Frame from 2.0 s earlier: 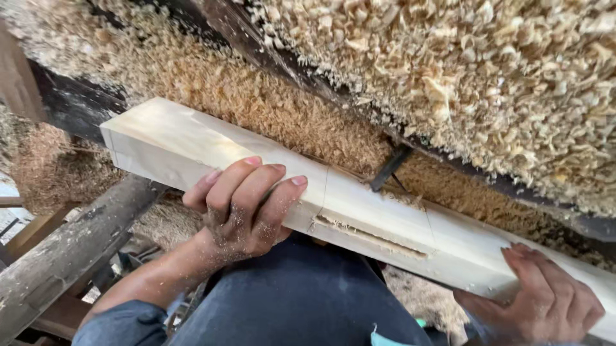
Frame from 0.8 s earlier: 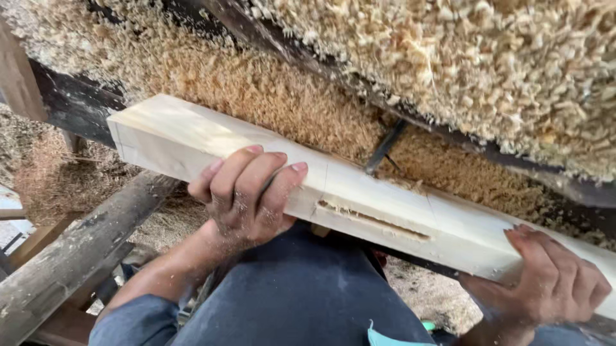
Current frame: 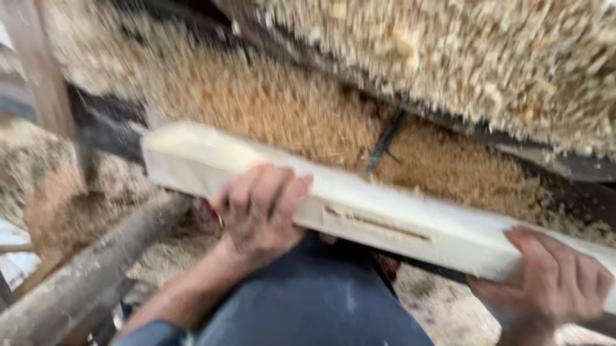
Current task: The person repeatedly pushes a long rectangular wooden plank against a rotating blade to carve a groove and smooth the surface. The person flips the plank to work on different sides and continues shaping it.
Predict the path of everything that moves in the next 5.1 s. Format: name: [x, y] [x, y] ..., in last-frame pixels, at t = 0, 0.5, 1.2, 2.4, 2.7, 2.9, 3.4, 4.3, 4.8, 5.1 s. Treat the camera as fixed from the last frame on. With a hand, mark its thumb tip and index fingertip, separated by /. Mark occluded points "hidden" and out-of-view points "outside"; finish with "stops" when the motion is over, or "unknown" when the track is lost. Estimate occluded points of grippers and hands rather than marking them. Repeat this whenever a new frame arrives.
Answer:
long pale wooden plank: [385, 213] [383, 198] [399, 206] [390, 193] [392, 204] [387, 206] [399, 219] [406, 217] [408, 201] [420, 219]
left hand: [313, 159]/[323, 139] [314, 172]/[317, 153] [320, 163]/[327, 144] [328, 167]/[330, 150] [315, 180]/[325, 165] [315, 176]/[323, 164] [339, 189]/[340, 162] [324, 182]/[334, 168] [325, 173]/[332, 153] [338, 179]/[334, 149]
right hand: [483, 250]/[523, 235] [473, 271]/[512, 235] [472, 256]/[518, 233] [480, 246]/[526, 237] [473, 266]/[510, 246] [480, 284]/[518, 250] [486, 256]/[533, 242] [492, 274]/[532, 233] [489, 238]/[539, 222] [497, 235]/[538, 232]

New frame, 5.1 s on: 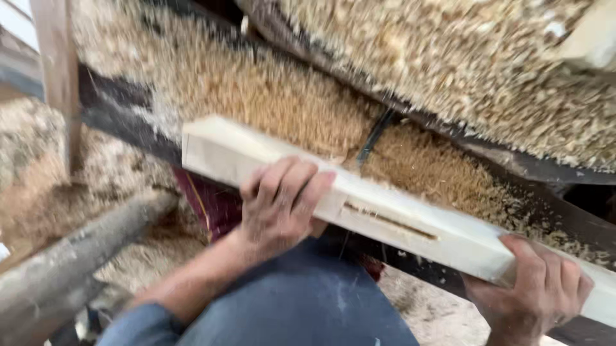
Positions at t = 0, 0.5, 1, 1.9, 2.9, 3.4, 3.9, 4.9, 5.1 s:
long pale wooden plank: [409, 219] [405, 184] [410, 200] [428, 187] [382, 192] [413, 207] [391, 192] [405, 208] [426, 228]
left hand: [338, 177]/[335, 150] [327, 183]/[332, 161] [304, 156]/[298, 144] [311, 140]/[307, 126] [278, 151]/[245, 113] [330, 166]/[314, 138] [309, 127]/[308, 119] [323, 163]/[307, 141] [338, 172]/[332, 158]
right hand: [479, 239]/[515, 235] [462, 251]/[510, 239] [436, 258]/[484, 241] [453, 221]/[497, 218] [394, 212]/[433, 204] [439, 243]/[480, 229] [400, 216]/[450, 206] [432, 225]/[467, 214] [480, 256]/[517, 249]

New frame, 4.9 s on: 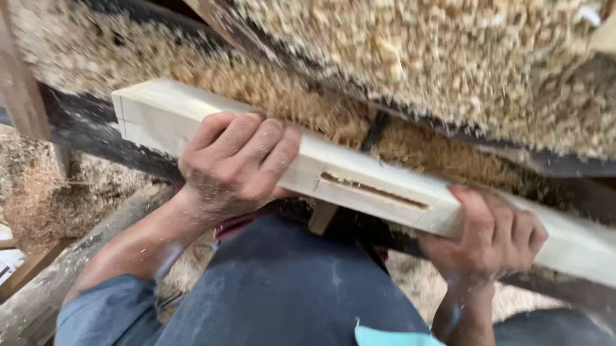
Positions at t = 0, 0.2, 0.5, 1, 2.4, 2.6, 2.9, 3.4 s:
long pale wooden plank: [390, 190] [414, 208] [362, 180] [354, 176] [500, 326] outside [219, 217] [340, 139]
left hand: [297, 152]/[278, 128] [315, 159]/[307, 144] [275, 134]/[253, 106] [254, 127]/[244, 112] [157, 216]/[108, 186] [166, 289]/[12, 230] [337, 257]/[311, 257] [473, 300]/[506, 259]
right hand: [421, 204]/[458, 190] [472, 231]/[511, 221] [426, 218]/[476, 203] [401, 216]/[448, 197] unknown

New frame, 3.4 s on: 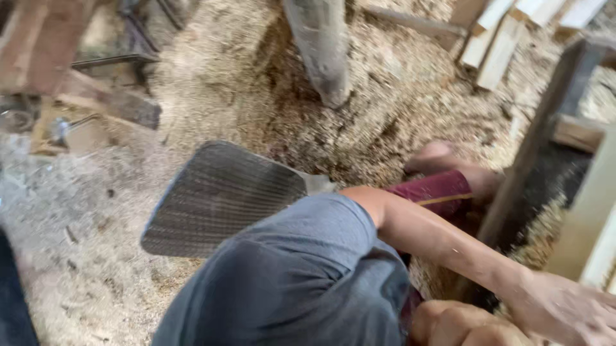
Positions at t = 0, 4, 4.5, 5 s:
long pale wooden plank: [595, 226] [469, 287] [465, 231] [452, 212]
right hand: outside [453, 319]/outside [434, 326]/outside [521, 265]/[533, 272]

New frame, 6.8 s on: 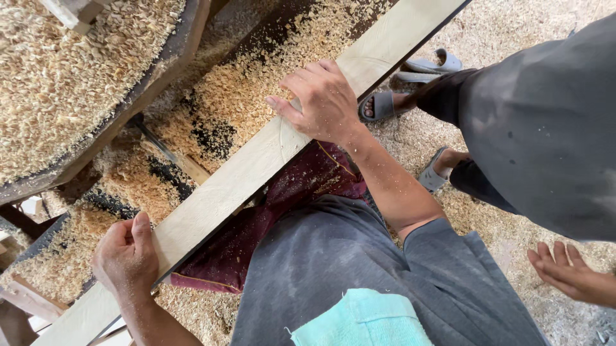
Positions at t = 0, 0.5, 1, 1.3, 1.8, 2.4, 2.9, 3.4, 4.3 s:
long pale wooden plank: [255, 161] [248, 157] [217, 168] [215, 163] [229, 176] [224, 169] [222, 163] [221, 163] [199, 154]
left hand: [142, 213]/[143, 228] [263, 235]/[267, 227] [266, 232]/[276, 209] [197, 200]/[142, 172] [199, 190]/[159, 178] [181, 192]/[147, 183] [173, 189]/[146, 181] [171, 184]/[145, 180] [167, 181]/[129, 179]
right hand: [271, 100]/[287, 87] [260, 95]/[272, 87] [267, 139]/[260, 85] [264, 149]/[251, 79] [258, 149]/[260, 91] [241, 148]/[242, 92] [235, 145]/[237, 88] [236, 140]/[239, 82] [231, 128]/[222, 65]

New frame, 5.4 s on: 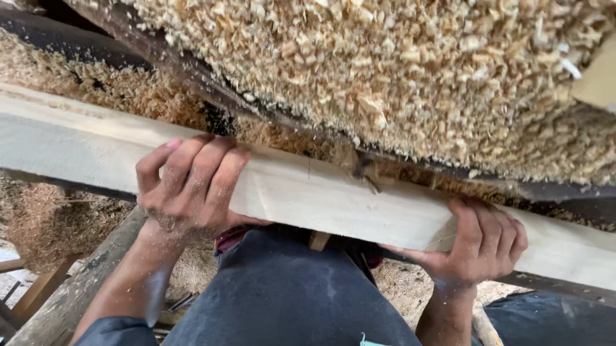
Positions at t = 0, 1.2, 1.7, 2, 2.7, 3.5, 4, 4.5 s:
long pale wooden plank: [318, 195] [316, 198] [317, 209] [321, 201] [313, 215] [319, 189] [319, 213] [317, 194]
left hand: [269, 210]/[235, 153] [277, 216]/[242, 156] [284, 242]/[248, 178] [286, 229]/[253, 163] [290, 240]/[247, 168] [289, 215]/[255, 152] [295, 238]/[254, 168] [294, 217]/[258, 154]
right hand: [384, 237]/[454, 208] [391, 240]/[459, 213] [397, 248]/[461, 215] [394, 242]/[459, 208] [393, 246]/[462, 213] [399, 241]/[465, 211] stops

